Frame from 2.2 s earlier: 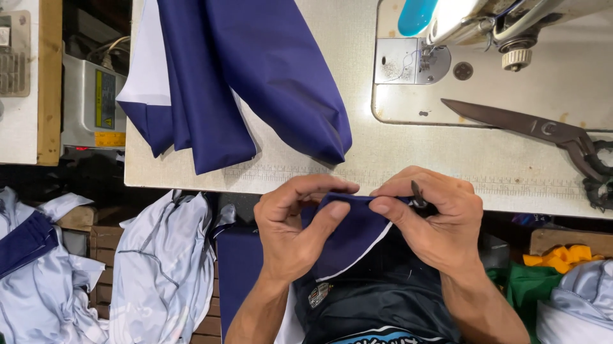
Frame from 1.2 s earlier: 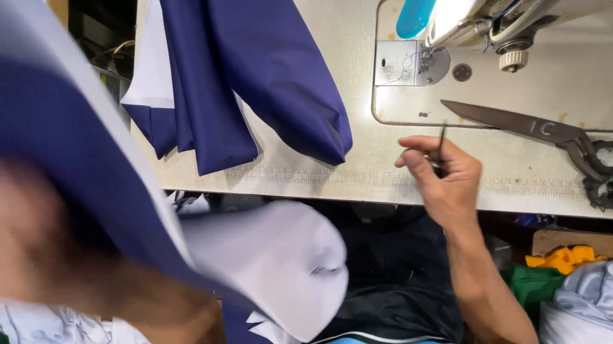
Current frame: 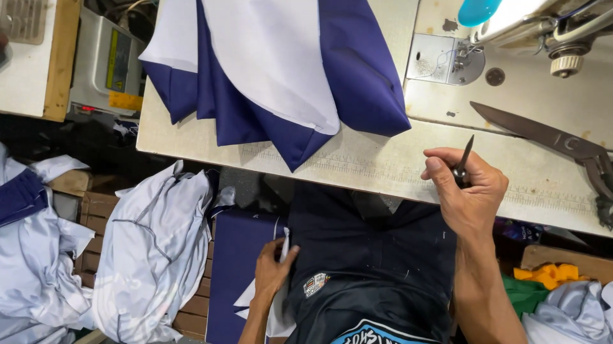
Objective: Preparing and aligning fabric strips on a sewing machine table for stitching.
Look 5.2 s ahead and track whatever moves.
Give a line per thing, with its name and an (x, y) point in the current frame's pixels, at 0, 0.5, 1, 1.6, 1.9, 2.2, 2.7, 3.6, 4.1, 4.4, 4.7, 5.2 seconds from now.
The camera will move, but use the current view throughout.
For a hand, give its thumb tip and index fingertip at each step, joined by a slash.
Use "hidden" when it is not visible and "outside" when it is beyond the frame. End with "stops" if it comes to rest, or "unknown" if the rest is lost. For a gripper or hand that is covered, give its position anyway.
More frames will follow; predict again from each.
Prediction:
navy and white collar piece with FGen logo: (273, 296) (264, 255) (373, 233) (386, 227) (380, 208) (374, 204) (370, 198) (356, 186) (363, 174) (426, 167) (416, 184) (387, 201)
small black thread snips: (464, 164) (460, 164) (436, 191) (417, 180) (424, 153) (423, 156) (423, 150) (398, 207) (385, 195) (506, 185) (506, 172) (460, 181)
left hand: (290, 246)/(286, 240) (252, 239)/(258, 239) (335, 249)/(370, 210) (374, 222)/(367, 214) (392, 237)/(391, 152) (375, 222)/(389, 151) (378, 234)/(386, 151) (336, 169)/(317, 172) (340, 158)/(326, 178) (362, 215)/(347, 208) (354, 266)/(347, 270) (369, 172)/(369, 160)
right hand: (430, 157)/(428, 154) (426, 160)/(423, 155) (388, 207)/(389, 201) (394, 194)/(397, 194) (385, 164)/(397, 163) (374, 161)/(398, 163) (377, 159)/(392, 159) (370, 189)/(370, 182) (378, 187)/(373, 165) (459, 161)/(464, 148) (462, 139)/(466, 149) (409, 186)/(404, 168)

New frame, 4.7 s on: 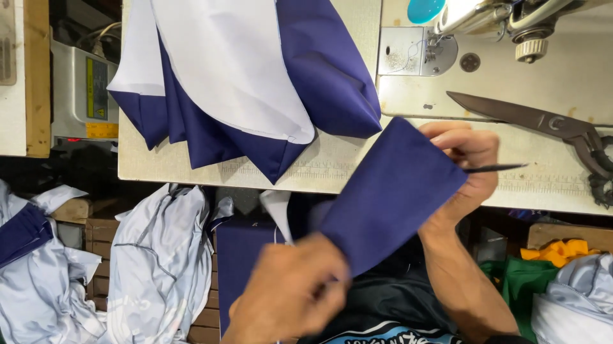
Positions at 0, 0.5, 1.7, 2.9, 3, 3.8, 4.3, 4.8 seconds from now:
navy and white collar piece with FGen logo: (388, 196) (355, 220) (371, 228) (365, 230) (371, 230) (389, 228) (378, 228) (383, 229)
small black thread snips: (484, 169) (434, 186) hidden hidden hidden hidden hidden hidden
left hand: (337, 283)/(331, 287) (337, 188)/(337, 174) (350, 215)/(342, 201) (337, 209)/(337, 188) (344, 209)/(345, 190) (360, 217)/(355, 205) (348, 201)/(345, 184) (355, 205)/(350, 189)
right hand: (436, 139)/(441, 148) (382, 196)/(378, 176) (380, 222)/(378, 197) (382, 213)/(382, 218) (381, 209)/(382, 222) (384, 225)/(386, 212) (384, 210)/(390, 217) (377, 218)/(383, 207)

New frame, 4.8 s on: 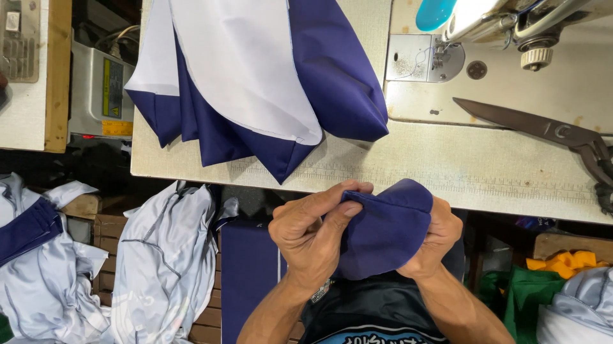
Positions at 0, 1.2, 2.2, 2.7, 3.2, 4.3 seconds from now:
navy and white collar piece with FGen logo: (385, 229) (323, 214) (458, 209) (503, 250) (425, 243) (379, 225)
small black thread snips: hidden (425, 183) (600, 195) hidden hidden (421, 156)
left hand: (358, 205)/(353, 189) (287, 188)/(281, 181) (361, 276)/(360, 253) (388, 255)/(378, 199) (236, 281)/(245, 248) (383, 260)/(384, 146)
right hand: (379, 219)/(385, 209) (428, 192)/(417, 186) (570, 181)/(553, 174) unknown

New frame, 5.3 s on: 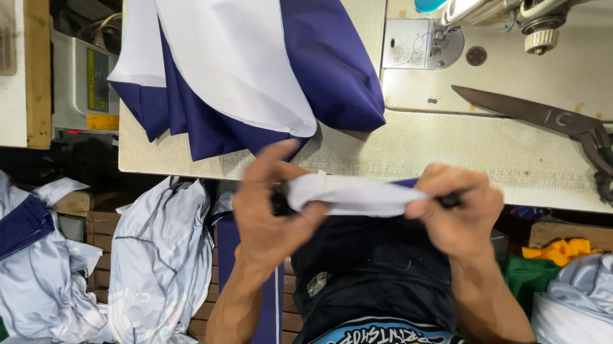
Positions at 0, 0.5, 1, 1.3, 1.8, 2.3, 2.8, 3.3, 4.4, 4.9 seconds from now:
navy and white collar piece with FGen logo: (354, 196) (354, 194) (369, 185) (402, 209) (350, 220) (376, 241) (410, 239) (398, 231) (399, 233) (389, 228)
small black thread snips: (448, 200) (387, 219) (463, 196) (476, 176) (477, 149) hidden hidden hidden hidden hidden
left hand: (319, 185)/(290, 148) (342, 180)/(332, 191) (309, 218)/(310, 237) (392, 269)/(363, 253) (327, 192)/(326, 173) (361, 225)/(343, 200) (404, 223)/(387, 206) (362, 209)/(362, 184) (371, 205)/(367, 190) (364, 197)/(358, 180)
right hand: (402, 209)/(412, 197) (356, 218)/(363, 196) (427, 169)/(450, 184) (435, 169)/(448, 182) (439, 160)/(442, 161) (409, 225)/(397, 218) (409, 229)/(408, 219) (426, 202)/(438, 225) (406, 209)/(426, 229) (399, 197)/(417, 213)

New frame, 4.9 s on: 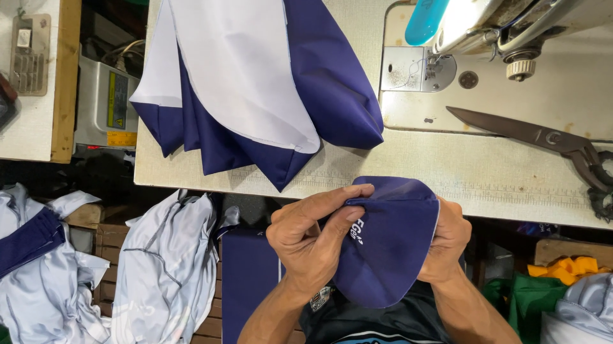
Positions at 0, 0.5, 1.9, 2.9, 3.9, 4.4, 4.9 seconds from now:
navy and white collar piece with FGen logo: (388, 239) (389, 240) (393, 245) (383, 247) (365, 249) (363, 244) (366, 235)
small black thread snips: hidden hidden hidden hidden (425, 200) (428, 195) (432, 170)
left hand: (362, 208)/(357, 192) (364, 211)/(361, 199) (363, 210)/(362, 194) (350, 211)/(350, 193) (354, 208)/(344, 200) (345, 197)/(347, 193) (317, 181)/(341, 165)
right hand: (399, 210)/(416, 226) (418, 209)/(432, 219) (381, 227)/(402, 240) (375, 234)/(396, 246) (367, 212)/(380, 200) (377, 200)/(382, 189) (390, 174)/(396, 193)

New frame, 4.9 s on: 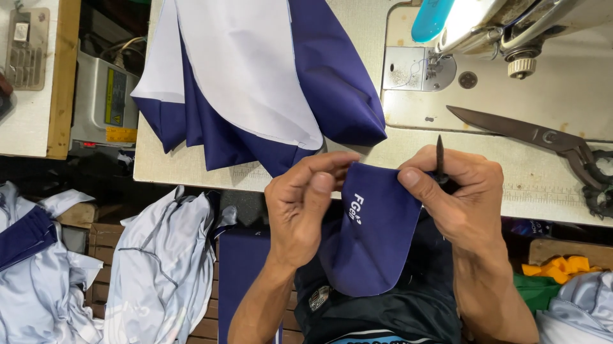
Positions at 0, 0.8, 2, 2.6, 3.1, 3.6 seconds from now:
navy and white fabric collar piece: (249, 76) (249, 76) (249, 76) (298, 88) (136, 308) (250, 323)
navy and white collar piece with FGen logo: (374, 229) hidden (416, 195) (436, 177) (434, 181) (431, 185)
stack of navy and white collar pieces: (329, 76) (329, 76) (329, 76) (344, 68) (193, 259) (261, 278)
small black thread snips: (440, 164) outside hidden hidden hidden hidden
right hand: (399, 168)/(403, 188) outside (437, 192)/(444, 163) (450, 166)/(463, 180) unknown

